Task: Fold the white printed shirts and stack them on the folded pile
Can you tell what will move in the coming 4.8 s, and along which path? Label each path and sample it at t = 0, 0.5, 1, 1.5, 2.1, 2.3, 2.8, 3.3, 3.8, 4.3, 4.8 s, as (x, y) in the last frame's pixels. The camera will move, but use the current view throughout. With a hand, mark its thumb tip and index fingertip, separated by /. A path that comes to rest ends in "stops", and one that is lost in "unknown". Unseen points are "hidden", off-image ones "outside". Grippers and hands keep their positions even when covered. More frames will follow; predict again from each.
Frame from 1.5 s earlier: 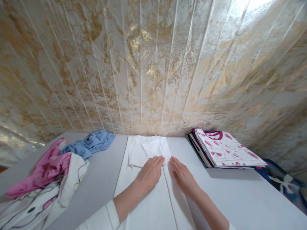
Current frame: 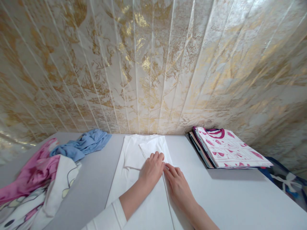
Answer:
white T-shirt: (146, 183) (146, 183) (148, 179) (144, 199) (144, 199) (144, 199) (144, 210) (143, 186) (143, 175) (144, 175) (143, 173)
left hand: (162, 162)/(163, 162) (161, 165)/(164, 168) (149, 171)/(153, 162) (142, 179)/(141, 161) (136, 190)/(137, 169) (130, 225)/(131, 193) outside/(128, 228) outside/(125, 203) (133, 176)/(130, 159) (135, 194)/(133, 172) (166, 217)/(171, 219)
right hand: (172, 179)/(160, 167) (176, 177)/(163, 164) (173, 174)/(164, 165) (149, 167)/(151, 152) (151, 173)/(152, 157) (155, 205)/(154, 180) outside/(152, 201) (156, 204)/(158, 182) (152, 161)/(152, 151) (160, 187)/(158, 171) (190, 210)/(179, 204)

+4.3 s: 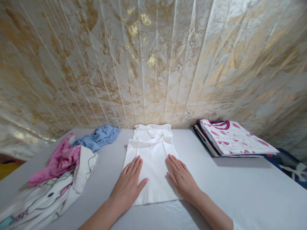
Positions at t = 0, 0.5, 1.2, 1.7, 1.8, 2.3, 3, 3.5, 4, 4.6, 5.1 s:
left hand: (146, 178)/(144, 160) (176, 194)/(180, 197) (176, 187)/(182, 185) (167, 168)/(176, 161) (164, 165)/(176, 159) (165, 163)/(174, 156) (185, 207)/(186, 199) (186, 197)/(184, 197) (181, 193)/(190, 199) (191, 195)/(190, 196) (193, 196)/(194, 199)
right hand: (168, 173)/(166, 160) (197, 189)/(186, 184) (191, 191)/(186, 192) (190, 189)/(184, 192) (190, 190)/(185, 193) (188, 192)/(183, 196) (191, 187)/(185, 186) (192, 189)/(189, 192) (182, 168)/(179, 167) (178, 157)/(178, 159) (177, 153)/(177, 155)

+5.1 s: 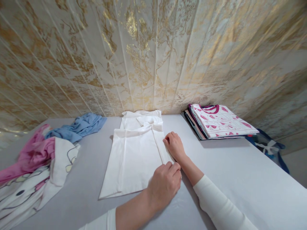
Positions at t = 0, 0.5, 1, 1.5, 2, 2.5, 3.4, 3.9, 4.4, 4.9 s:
left hand: (178, 176)/(179, 179) (176, 179)/(178, 181) (152, 163)/(159, 160) (148, 168)/(153, 163) (158, 166)/(163, 156) (161, 163)/(163, 155) (155, 141)/(164, 138) (157, 143)/(164, 137) (161, 165)/(168, 159) (162, 184)/(170, 171)
right hand: (166, 139)/(166, 141) (166, 139)/(166, 141) (167, 148)/(163, 145) (171, 179)/(166, 180) (173, 176)/(167, 179) (173, 175)/(166, 177) (174, 177)/(168, 179) (175, 181)/(168, 184) (177, 170)/(169, 167) (169, 132)/(166, 131)

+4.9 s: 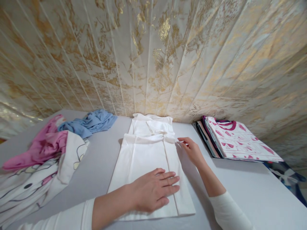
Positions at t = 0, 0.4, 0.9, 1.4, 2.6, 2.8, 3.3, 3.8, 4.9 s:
white T-shirt: (151, 162) (151, 167) (150, 172) (151, 169) (147, 166) (147, 166) (147, 166) (150, 158) (151, 159)
left hand: (171, 202)/(180, 189) (177, 226)/(186, 206) (176, 227)/(184, 201) outside/(200, 221) (138, 207)/(137, 174) (137, 213)/(137, 176) (156, 149)/(159, 136) (161, 139)/(165, 137) (167, 155)/(168, 143)
right hand: (180, 143)/(176, 141) (170, 135)/(168, 130) (173, 150)/(168, 142) (170, 150)/(163, 145) (160, 189)/(163, 166) (157, 193)/(160, 170) (162, 157)/(166, 142) (168, 153)/(171, 139) (173, 153)/(167, 142)

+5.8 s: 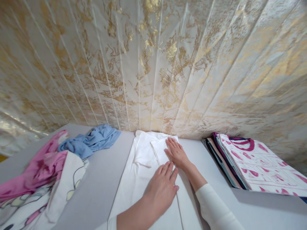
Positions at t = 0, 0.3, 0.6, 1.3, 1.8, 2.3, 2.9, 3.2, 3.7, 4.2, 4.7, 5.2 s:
white T-shirt: (154, 181) (154, 181) (154, 181) (154, 181) (154, 181) (154, 185) (154, 186) (155, 186) (156, 188) (155, 189) (156, 190) (154, 187)
left hand: (180, 186)/(178, 169) (184, 203)/(180, 181) (168, 189)/(169, 169) (149, 152)/(148, 142) (139, 165)/(144, 154) (128, 161)/(136, 151) (128, 172)/(137, 156) (130, 178)/(133, 163) (126, 194)/(136, 178) (127, 194)/(134, 177) (128, 194)/(137, 179) (125, 194)/(135, 181)
right hand: (166, 150)/(166, 141) (166, 158)/(166, 147) (166, 154)/(167, 145) (160, 149)/(166, 141) (157, 153)/(158, 144) (140, 178)/(132, 177) (142, 176)/(134, 172) (144, 173)/(138, 173) (142, 172)/(139, 174) (137, 178)/(136, 179) (140, 175)/(132, 172) (139, 176)/(133, 167)

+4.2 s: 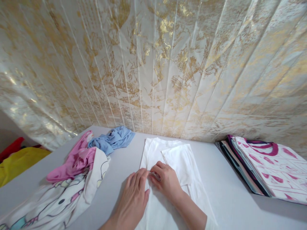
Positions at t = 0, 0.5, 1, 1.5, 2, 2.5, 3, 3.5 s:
left hand: (144, 187)/(150, 173) (145, 188)/(153, 175) (143, 188)/(150, 177) (150, 191)/(155, 178) (146, 190)/(155, 178) (194, 203)/(192, 178) (204, 213)/(193, 181) (196, 211)/(193, 180)
right hand: (153, 175)/(151, 175) (155, 172)/(148, 169) (154, 173)/(148, 164) (154, 169)/(146, 160) (166, 164)/(156, 153) (190, 162)/(182, 154) (171, 161)/(163, 154) (180, 157)/(179, 147)

